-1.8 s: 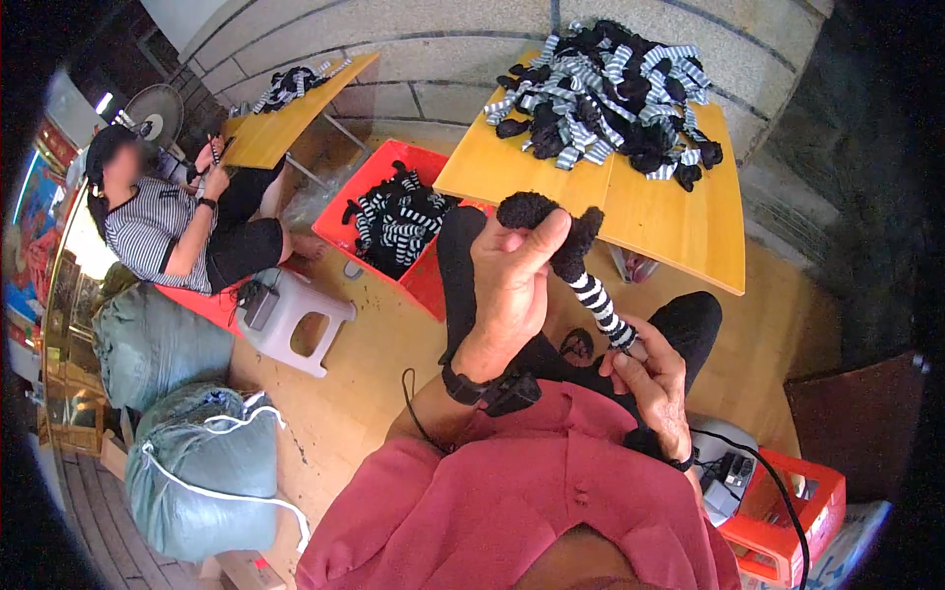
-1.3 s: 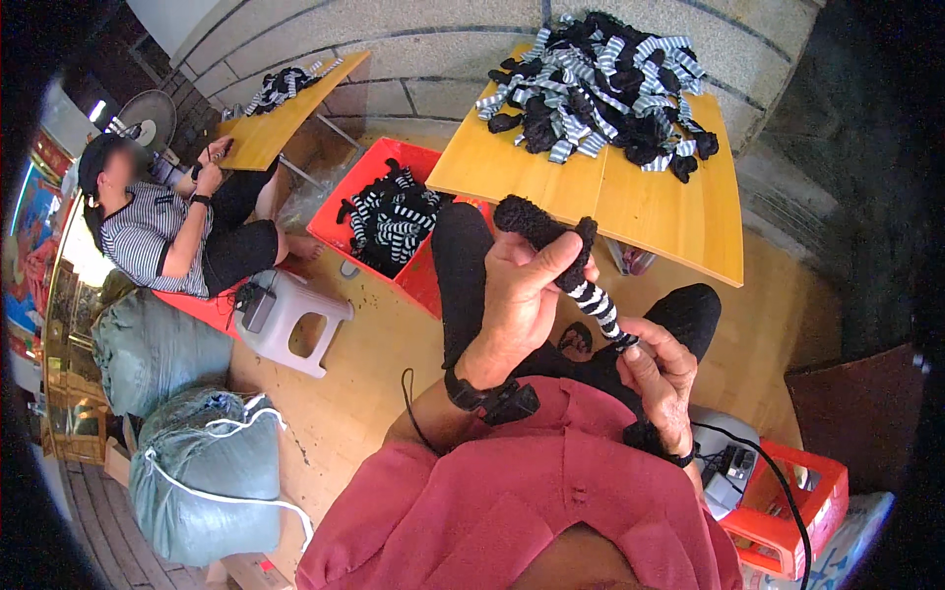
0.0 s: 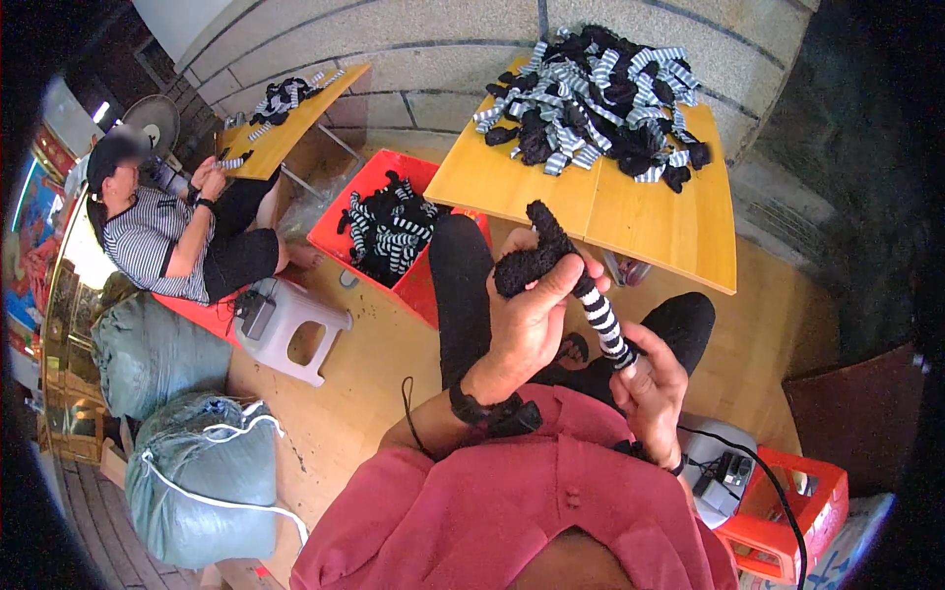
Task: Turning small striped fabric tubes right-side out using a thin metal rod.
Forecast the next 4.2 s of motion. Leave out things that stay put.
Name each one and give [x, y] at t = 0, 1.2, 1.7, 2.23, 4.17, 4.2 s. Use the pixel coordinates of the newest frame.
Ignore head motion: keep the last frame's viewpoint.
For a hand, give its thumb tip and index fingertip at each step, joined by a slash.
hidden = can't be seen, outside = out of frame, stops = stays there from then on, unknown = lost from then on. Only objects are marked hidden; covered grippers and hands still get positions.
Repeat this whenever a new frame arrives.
striped fabric tube with black foot: [580, 283] [602, 243] [575, 224] [492, 217] [593, 328] [594, 328]
thin dark metal rod: hidden hidden hidden [676, 296] [687, 223] [687, 223]
left hand: [571, 264]/[558, 252] [603, 253]/[630, 272] [553, 188]/[584, 206] [488, 173]/[504, 172] [574, 258]/[563, 249] [571, 258]/[559, 250]
right hand: [627, 365]/[626, 331] [630, 329]/[631, 306] [624, 332]/[621, 315] [696, 356]/[692, 349] [587, 283]/[582, 286] [587, 282]/[581, 285]

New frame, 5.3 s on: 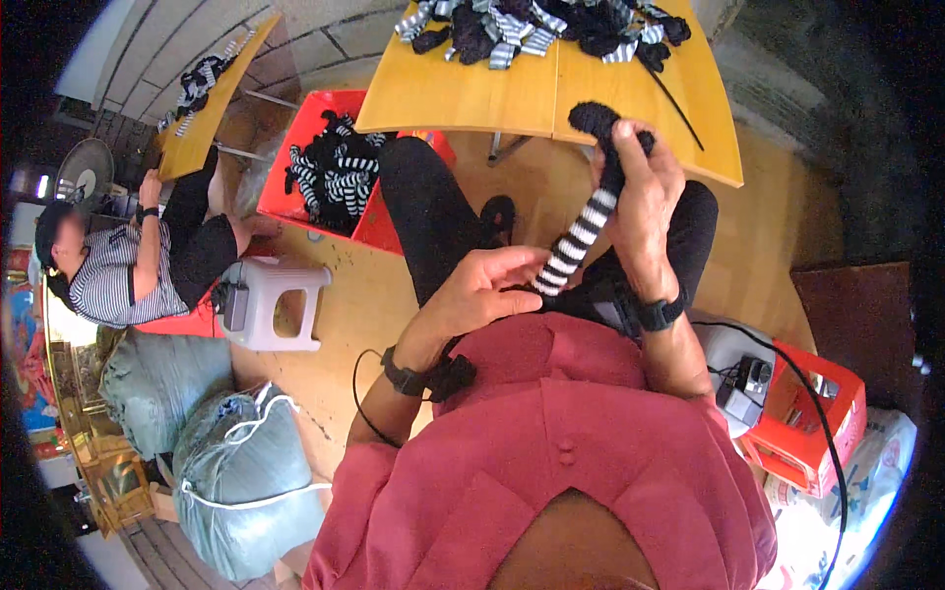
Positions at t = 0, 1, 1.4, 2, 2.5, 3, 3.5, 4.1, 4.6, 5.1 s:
striped fabric tube with black foot: [604, 196] [575, 226] [587, 221] [569, 249] [532, 242] [536, 226] [553, 224] [542, 209] [551, 230] [543, 256]
left hand: [545, 299]/[561, 258] [529, 187]/[521, 168] [531, 192]/[523, 178] [573, 210]/[561, 196] [576, 219]/[569, 197] [580, 235]/[573, 220] [588, 240]/[577, 204] [574, 212]/[564, 184] [527, 162]/[541, 168] [533, 233]/[537, 232]
right hand: [622, 126]/[613, 128] [582, 197]/[581, 179] [609, 194]/[604, 195] [591, 208]/[586, 193] [614, 204]/[610, 192] [610, 235]/[610, 222] [622, 231]/[629, 227] [593, 220]/[583, 203] [562, 217]/[535, 201] [527, 214]/[523, 237]

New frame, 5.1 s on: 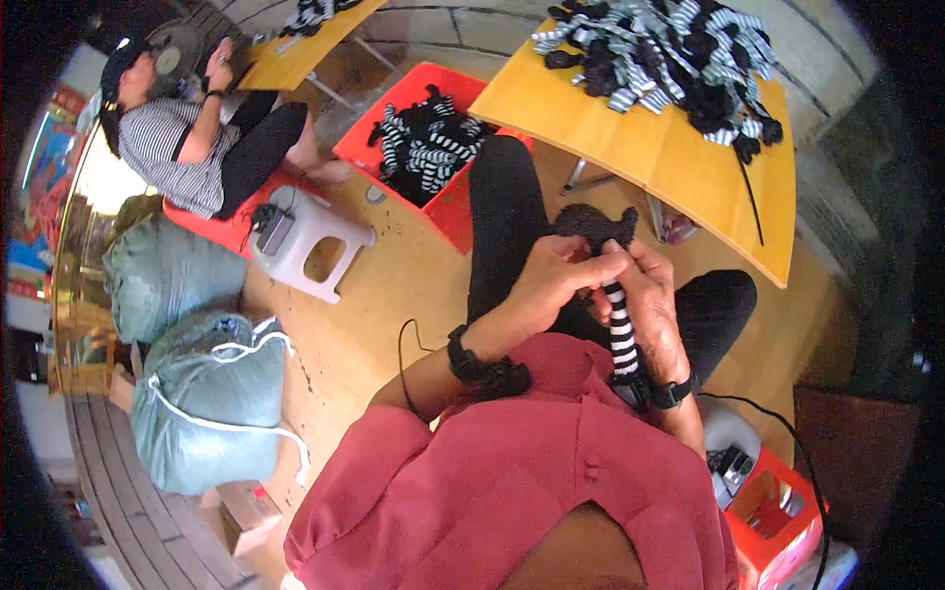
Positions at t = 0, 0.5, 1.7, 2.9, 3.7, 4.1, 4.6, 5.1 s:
striped fabric tube with black foot: [613, 288] [519, 225] hidden hidden hidden hidden hidden hidden
inside-out striped fabric tube with black foot: hidden hidden hidden [646, 97] [652, 87] [648, 77] [651, 121] [681, 212]
left hand: [613, 264]/[612, 265] [498, 171]/[518, 173] [594, 133]/[591, 126] [615, 99]/[612, 89] [623, 81]/[622, 74] [608, 67]/[607, 58] [577, 88]/[586, 79] [590, 175]/[600, 170]
right hand: [612, 246]/[601, 265] [569, 308]/[555, 300] [623, 259]/[613, 258] [623, 264]/[615, 264] [568, 133]/[573, 110] [596, 125]/[609, 117] [652, 145]/[661, 137] [715, 228]/[686, 215]

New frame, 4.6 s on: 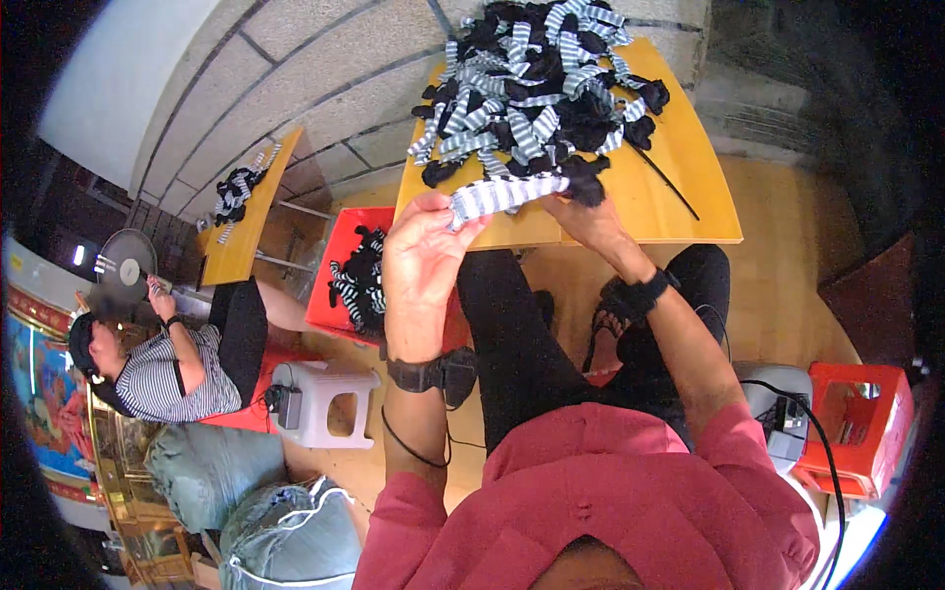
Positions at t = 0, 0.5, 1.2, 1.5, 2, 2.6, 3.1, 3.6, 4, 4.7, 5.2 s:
inside-out striped fabric tube with black foot: [529, 189] [592, 262] [589, 316] [590, 341] [588, 348] [587, 346] [600, 329] [596, 325] [586, 334] [589, 331] [589, 315]
left hand: [439, 216]/[442, 202] [492, 282]/[498, 273] [540, 335]/[537, 313] [580, 348]/[573, 316] [580, 347]/[574, 318] [589, 356]/[580, 333] [577, 344]/[575, 329] [581, 349]/[578, 341] [574, 345]/[570, 340] [575, 337]/[573, 327] [577, 334]/[571, 328]
right hand: [549, 200]/[555, 186] [634, 254]/[604, 255] [681, 303]/[690, 276] [601, 349]/[602, 337] [598, 352]/[598, 345] [598, 357]/[597, 348] [594, 355]/[595, 357] [590, 355]/[595, 352] [597, 352]/[599, 349] [600, 336]/[594, 344] [576, 351]/[592, 343]

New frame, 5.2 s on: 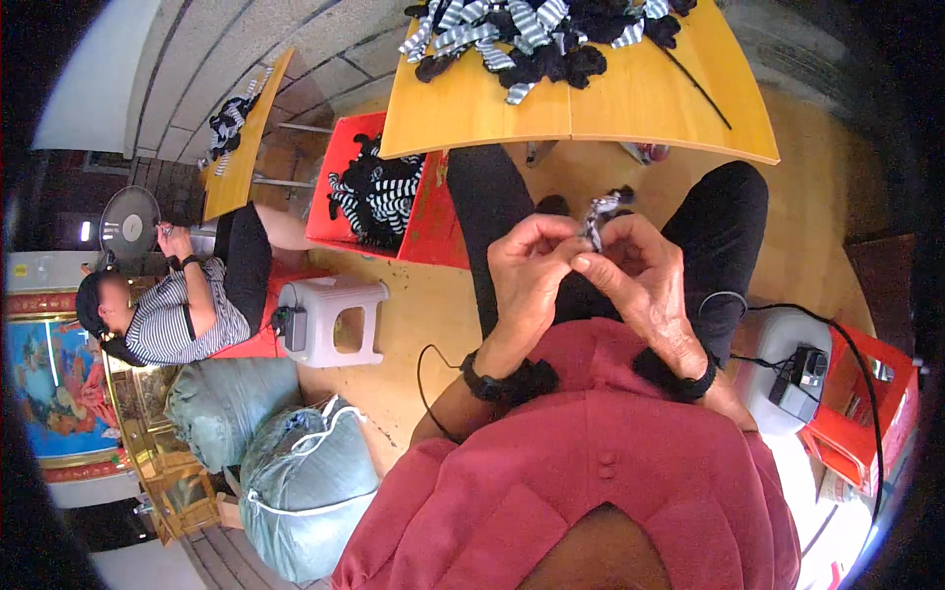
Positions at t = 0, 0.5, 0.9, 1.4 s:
inside-out striped fabric tube with black foot: [596, 217] [596, 233] [580, 226] [586, 248]
left hand: [583, 239]/[576, 232] [577, 238]/[567, 235] [570, 250]/[554, 234] [579, 245]/[583, 228]
right hand: [581, 259]/[600, 251] [601, 257]/[606, 263] stops

